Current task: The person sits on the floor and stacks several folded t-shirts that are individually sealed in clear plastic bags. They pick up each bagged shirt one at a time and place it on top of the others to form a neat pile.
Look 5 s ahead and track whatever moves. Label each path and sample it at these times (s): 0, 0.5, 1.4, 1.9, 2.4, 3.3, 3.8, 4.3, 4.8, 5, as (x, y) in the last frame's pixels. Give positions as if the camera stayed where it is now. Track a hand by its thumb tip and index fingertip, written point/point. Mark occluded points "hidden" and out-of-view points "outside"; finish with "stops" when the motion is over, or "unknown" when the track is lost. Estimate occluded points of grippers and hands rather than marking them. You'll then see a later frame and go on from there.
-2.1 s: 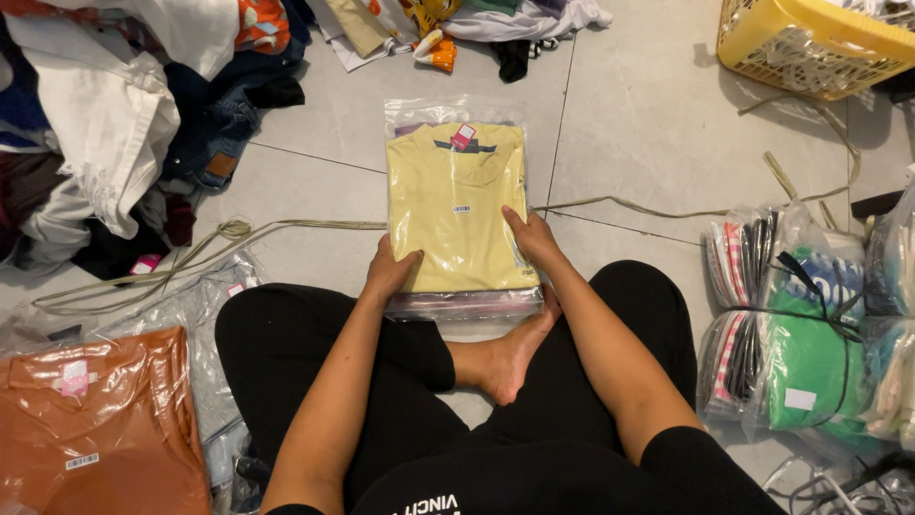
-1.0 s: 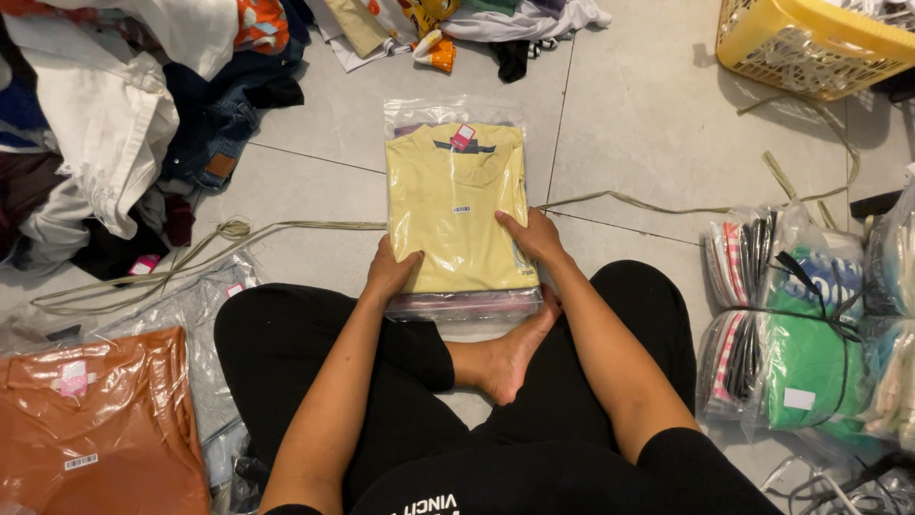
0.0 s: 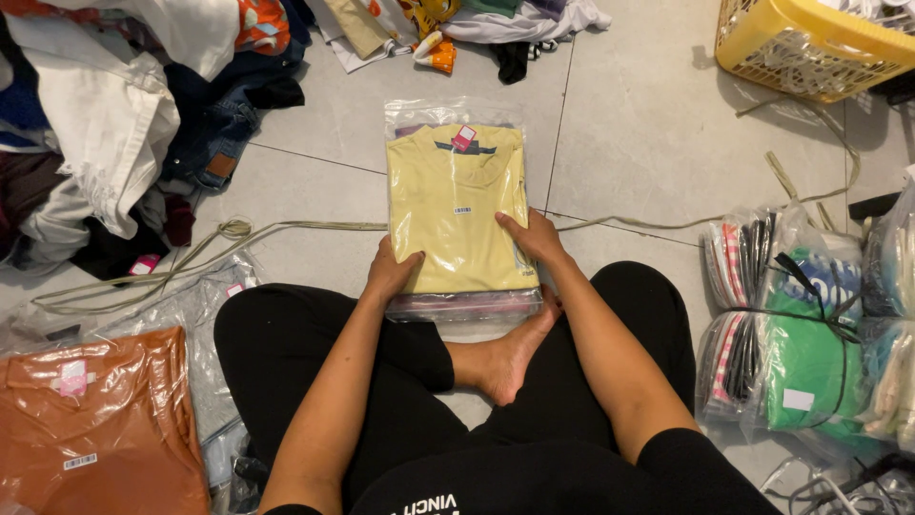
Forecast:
stack of bagged shirts with yellow t-shirt: (457, 207) (457, 207) (460, 208) (461, 209) (460, 210) (469, 186) stops
long olive tying string: (566, 227) (566, 230) (580, 227) (582, 226) (588, 207) stops
left hand: (426, 254)/(394, 237) (426, 254)/(394, 237) (427, 254)/(396, 236) (425, 257)/(394, 238) (423, 258)/(387, 239) (417, 238)/(398, 228) (413, 237)/(404, 222) (414, 249)/(394, 233) (404, 251)/(388, 241) (404, 251)/(390, 243)
right hand: (491, 215)/(509, 223) (490, 214)/(509, 223) (526, 232)/(529, 228) (529, 232)/(532, 232) (539, 219)/(545, 206) (440, 307)/(444, 249) (455, 274)/(440, 246) (460, 252)/(448, 240) (469, 243)/(459, 233) (481, 239)/(469, 224)

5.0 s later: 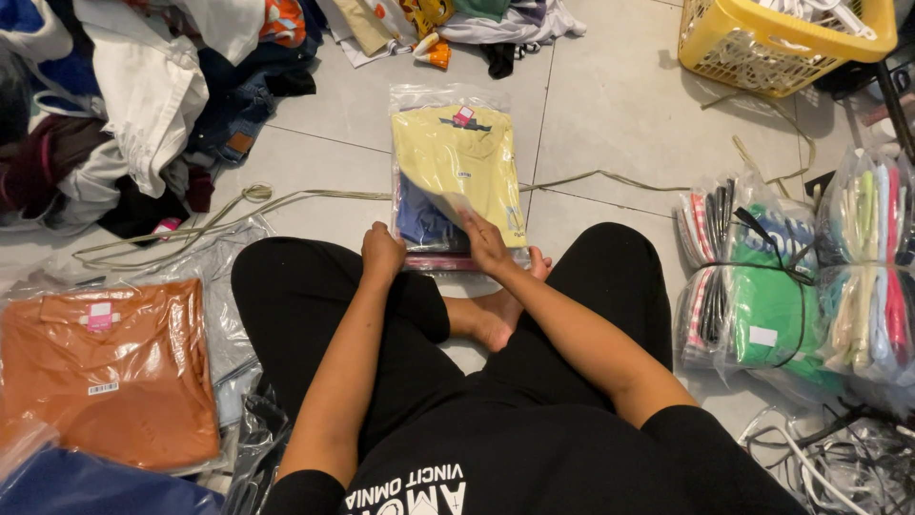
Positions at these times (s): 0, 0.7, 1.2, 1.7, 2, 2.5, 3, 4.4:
left hand: (398, 239)/(385, 232) (399, 242)/(394, 248) (402, 236)/(401, 242) (400, 236)/(404, 238) (404, 234)/(406, 238) (401, 242)/(390, 239) (400, 233)/(392, 242) (402, 225)/(398, 230)
right hand: (467, 218)/(457, 208) (477, 205)/(466, 194) (444, 233)/(432, 218) (438, 260)/(435, 221) (448, 247)/(434, 223) (450, 237)/(437, 221) (449, 236)/(438, 221) (455, 217)/(445, 212)

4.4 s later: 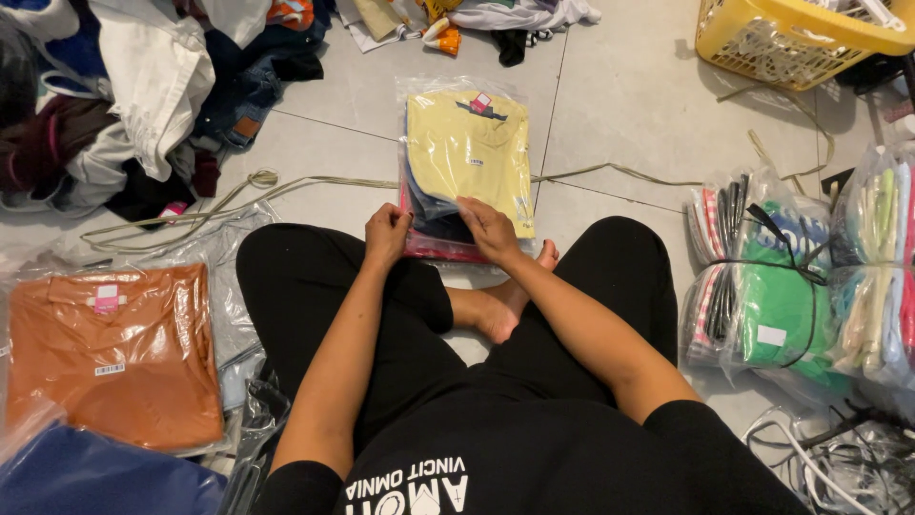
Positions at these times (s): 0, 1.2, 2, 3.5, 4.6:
right hand: (464, 208)/(454, 203) (475, 191)/(465, 187) (443, 232)/(446, 204) (451, 226)/(447, 215) (436, 242)/(445, 210)

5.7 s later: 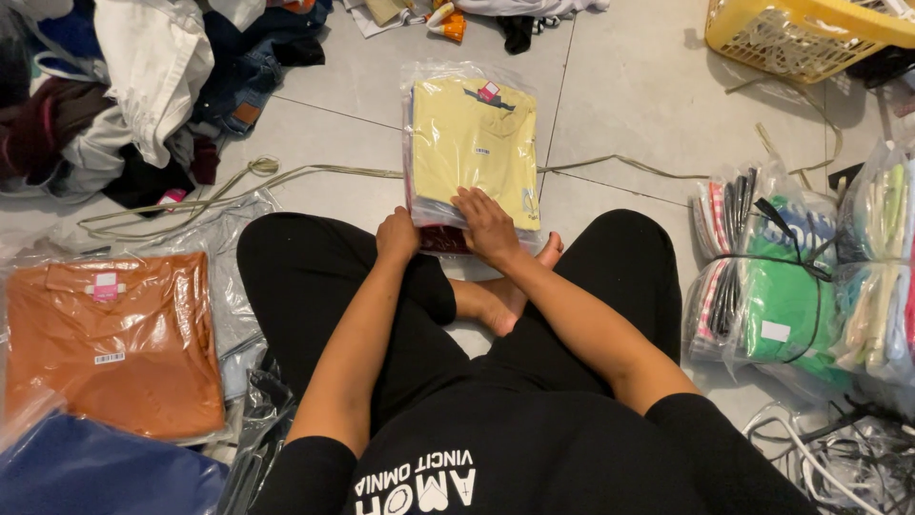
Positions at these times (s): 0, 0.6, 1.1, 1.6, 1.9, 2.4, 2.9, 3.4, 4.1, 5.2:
left hand: (408, 226)/(401, 216) (412, 231)/(407, 220) (413, 231)/(409, 226) (420, 218)/(408, 206) (413, 221)/(418, 216) (425, 225)/(434, 233) (430, 211)/(423, 231) (428, 210)/(423, 237) (420, 219)/(421, 233) (424, 200)/(420, 230)
right hand: (467, 228)/(452, 202) (468, 230)/(454, 202) (469, 230)/(454, 203) (467, 224)/(457, 201) (463, 223)/(457, 201) (467, 220)/(461, 202) (468, 216)/(459, 204) (469, 213)/(461, 204) (470, 217)/(462, 207) (468, 209)/(459, 202)

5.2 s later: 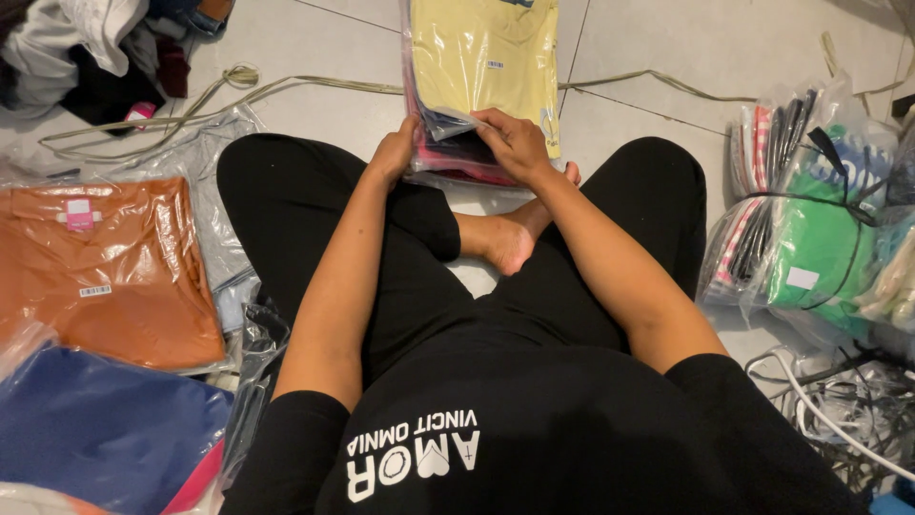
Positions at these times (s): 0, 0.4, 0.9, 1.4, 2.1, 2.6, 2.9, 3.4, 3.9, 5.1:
bagged rust-orange t-shirt: (99, 276) (99, 276) (99, 276) (99, 276) (99, 276) (99, 276) (99, 276) (97, 269) (163, 267) (174, 254)
bagged navy shirt with pink trim: (106, 429) (106, 429) (106, 429) (106, 429) (106, 429) (106, 429) (106, 429) (106, 429) (106, 429) (190, 275)
left hand: (427, 115)/(422, 152) (418, 103)/(418, 143) (452, 147)/(431, 110) (450, 140)/(413, 112) (445, 150)/(429, 114) (292, 243)/(292, 227) (227, 293)/(162, 272) (181, 300)/(162, 276) (171, 301)/(123, 282) (299, 242)/(248, 213)
right hand: (478, 126)/(467, 118) (469, 138)/(469, 124) (524, 90)/(547, 65) (516, 102)/(552, 83) (488, 99)/(518, 52) (307, 164)/(294, 121) (224, 288)/(201, 252) (237, 260)/(229, 244) (236, 263)/(230, 241) (247, 214)/(231, 227)

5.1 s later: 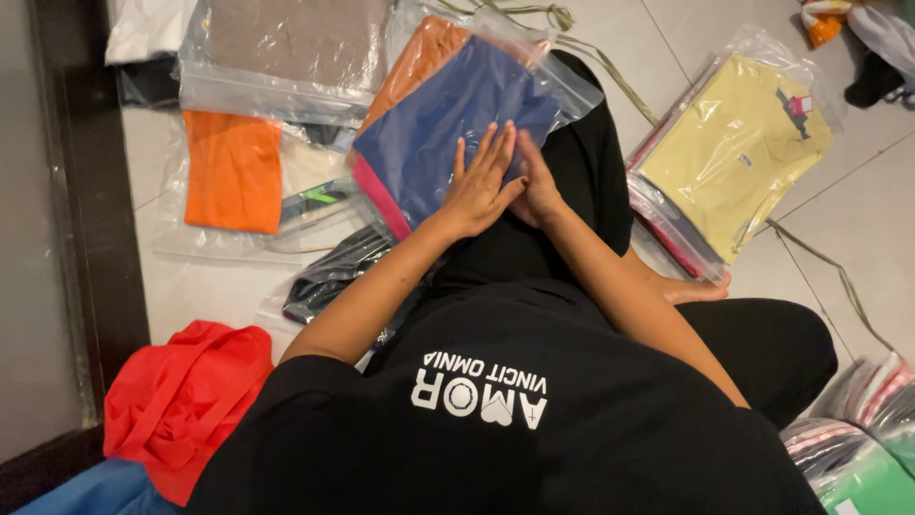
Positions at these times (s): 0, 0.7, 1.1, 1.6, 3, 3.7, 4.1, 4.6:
stack of bagged shirts with yellow t-shirt: (732, 157) (732, 157) (732, 157) (732, 157) (752, 193) (838, 174) stops
bagged navy shirt with pink trim: (457, 139) (517, 149) (573, 165) (607, 174) (824, 286) (781, 256) (734, 249) (718, 237)
left hand: (528, 181)/(515, 129) (583, 224)/(592, 161) (564, 167)/(558, 111) (550, 166)/(526, 136) (645, 204)/(655, 172) (691, 201)/(683, 216) (637, 259)/(622, 258) (626, 232)/(617, 215)
right hand: (524, 130)/(488, 127) (601, 155)/(577, 152) (662, 173)/(641, 171) (741, 169)/(718, 157) (876, 294)/(875, 294) (865, 288)/(867, 276) (806, 265)/(824, 260) (783, 261)/(797, 264)

